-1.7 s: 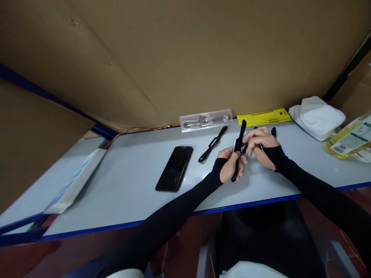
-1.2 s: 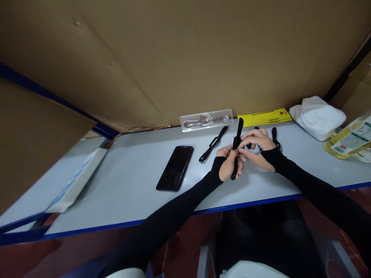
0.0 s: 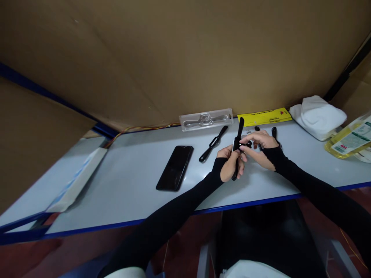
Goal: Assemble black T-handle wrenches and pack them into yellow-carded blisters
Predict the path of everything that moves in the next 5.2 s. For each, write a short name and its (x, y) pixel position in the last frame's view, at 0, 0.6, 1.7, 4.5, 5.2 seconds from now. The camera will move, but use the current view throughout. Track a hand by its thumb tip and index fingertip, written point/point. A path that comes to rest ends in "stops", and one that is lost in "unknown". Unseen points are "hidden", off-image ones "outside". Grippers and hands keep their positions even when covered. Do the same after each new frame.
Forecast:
black T-handle wrench: (237, 145) (237, 144) (238, 145) (209, 141) (209, 141)
black T-handle wrench: (275, 138) (275, 138) (275, 138) (260, 135) (238, 145)
right hand: (243, 147)/(239, 138) (243, 148)/(241, 140) (247, 147)/(240, 143) (245, 124)/(248, 134) (235, 147)/(238, 144)

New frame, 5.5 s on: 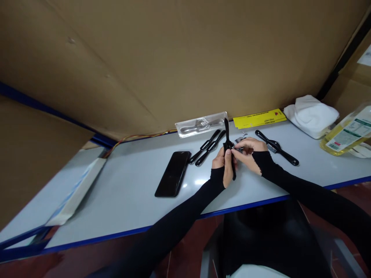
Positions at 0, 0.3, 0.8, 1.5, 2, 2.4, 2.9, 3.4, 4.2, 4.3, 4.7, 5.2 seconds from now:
right hand: (229, 150)/(235, 150) (234, 151)/(235, 152) (233, 150)/(230, 148) (237, 151)/(236, 146) (239, 152)/(234, 152) (240, 146)/(235, 147) (239, 153)/(231, 151) (238, 150)/(234, 151) (240, 151)/(239, 148) (240, 151)/(241, 151) (242, 148)/(238, 150) (245, 149)/(237, 152)

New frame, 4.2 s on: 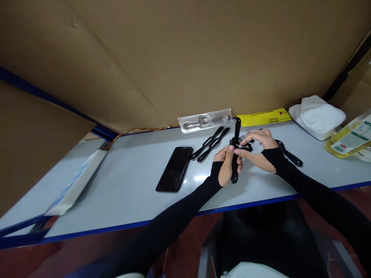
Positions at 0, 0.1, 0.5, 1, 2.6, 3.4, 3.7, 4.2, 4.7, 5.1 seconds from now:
black T-handle wrench: (235, 146) (236, 146) (237, 146) (238, 148) (213, 144) (217, 146) (224, 150) (220, 153) stops
black T-handle wrench: (281, 147) (281, 147) (281, 147) (281, 147) (281, 147) (282, 146) (284, 145) (257, 152) (247, 146) (245, 154)
left hand: (238, 144)/(240, 154) (238, 144)/(241, 153) (239, 143)/(239, 154) (238, 145)/(241, 155) (212, 142)/(213, 151) (214, 144)/(211, 141) (225, 143)/(222, 140) (257, 156)/(254, 171) (251, 152)/(241, 158) (249, 163)/(244, 166)
right hand: (244, 149)/(243, 146) (244, 149)/(245, 149) (247, 147)/(242, 148) (250, 147)/(241, 150) (246, 136)/(247, 139) (265, 145)/(272, 137) (266, 140)/(272, 141) (252, 144)/(250, 140) (239, 150)/(240, 143) (243, 151)/(245, 162)

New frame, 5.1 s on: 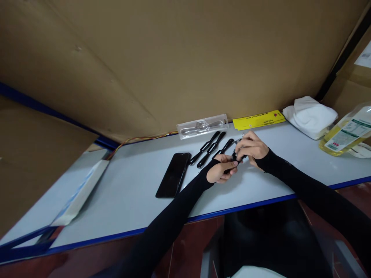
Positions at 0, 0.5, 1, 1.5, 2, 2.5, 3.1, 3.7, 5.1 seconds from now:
black T-handle wrench: (235, 157) (234, 155) (232, 152) (231, 150) stops
left hand: (244, 165)/(239, 168) (211, 138)/(228, 154) (239, 149)/(236, 153) stops
right hand: (237, 154)/(240, 164) (236, 153)/(232, 150) (232, 151)/(233, 150) (234, 149)/(238, 146) (237, 151)/(234, 153) (238, 152)/(234, 147) (240, 152)/(232, 144) (242, 152)/(235, 150) (241, 147)/(234, 151)

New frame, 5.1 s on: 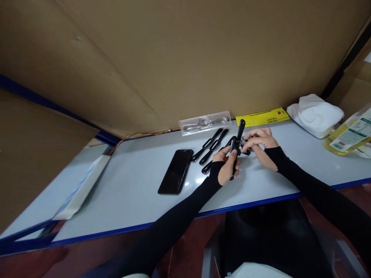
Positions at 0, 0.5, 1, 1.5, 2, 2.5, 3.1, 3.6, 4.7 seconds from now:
black T-handle wrench: (237, 147) (236, 147) (237, 147) (236, 146) (238, 148) (236, 147) (238, 148) (237, 147) (231, 140)
left hand: (241, 147)/(240, 150) (243, 148)/(242, 149) (243, 147)/(241, 150) (242, 147)/(241, 150) (243, 148)/(242, 150) (242, 147)/(241, 151) (243, 149)/(243, 150) (243, 148)/(242, 150) (228, 143)/(228, 142)
right hand: (245, 145)/(238, 149) (244, 149)/(239, 149) (243, 151)/(239, 145) (246, 149)/(240, 153) (245, 149)/(239, 152) (243, 153)/(240, 146) (248, 148)/(240, 140) (243, 150)/(239, 139) unknown

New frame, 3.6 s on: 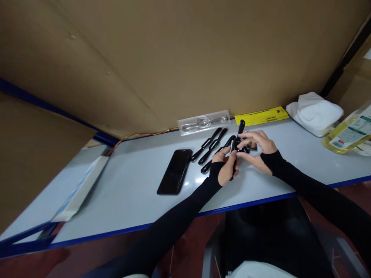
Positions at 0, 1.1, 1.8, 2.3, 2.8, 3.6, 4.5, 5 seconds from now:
black T-handle wrench: (218, 154) (218, 154) (218, 154) (218, 154) (218, 154) (218, 154) (233, 145) (244, 138)
black T-handle wrench: (236, 146) (230, 139) (218, 146) (216, 142) (212, 148) stops
small shiny metal clip: hidden hidden hidden (258, 139) (258, 139) (258, 140) (253, 131) (249, 133)
left hand: (242, 147)/(242, 149) (227, 142)/(227, 141) (215, 146)/(214, 147) (215, 142)/(214, 145) (223, 148)/(221, 145) (227, 153)/(224, 148) unknown

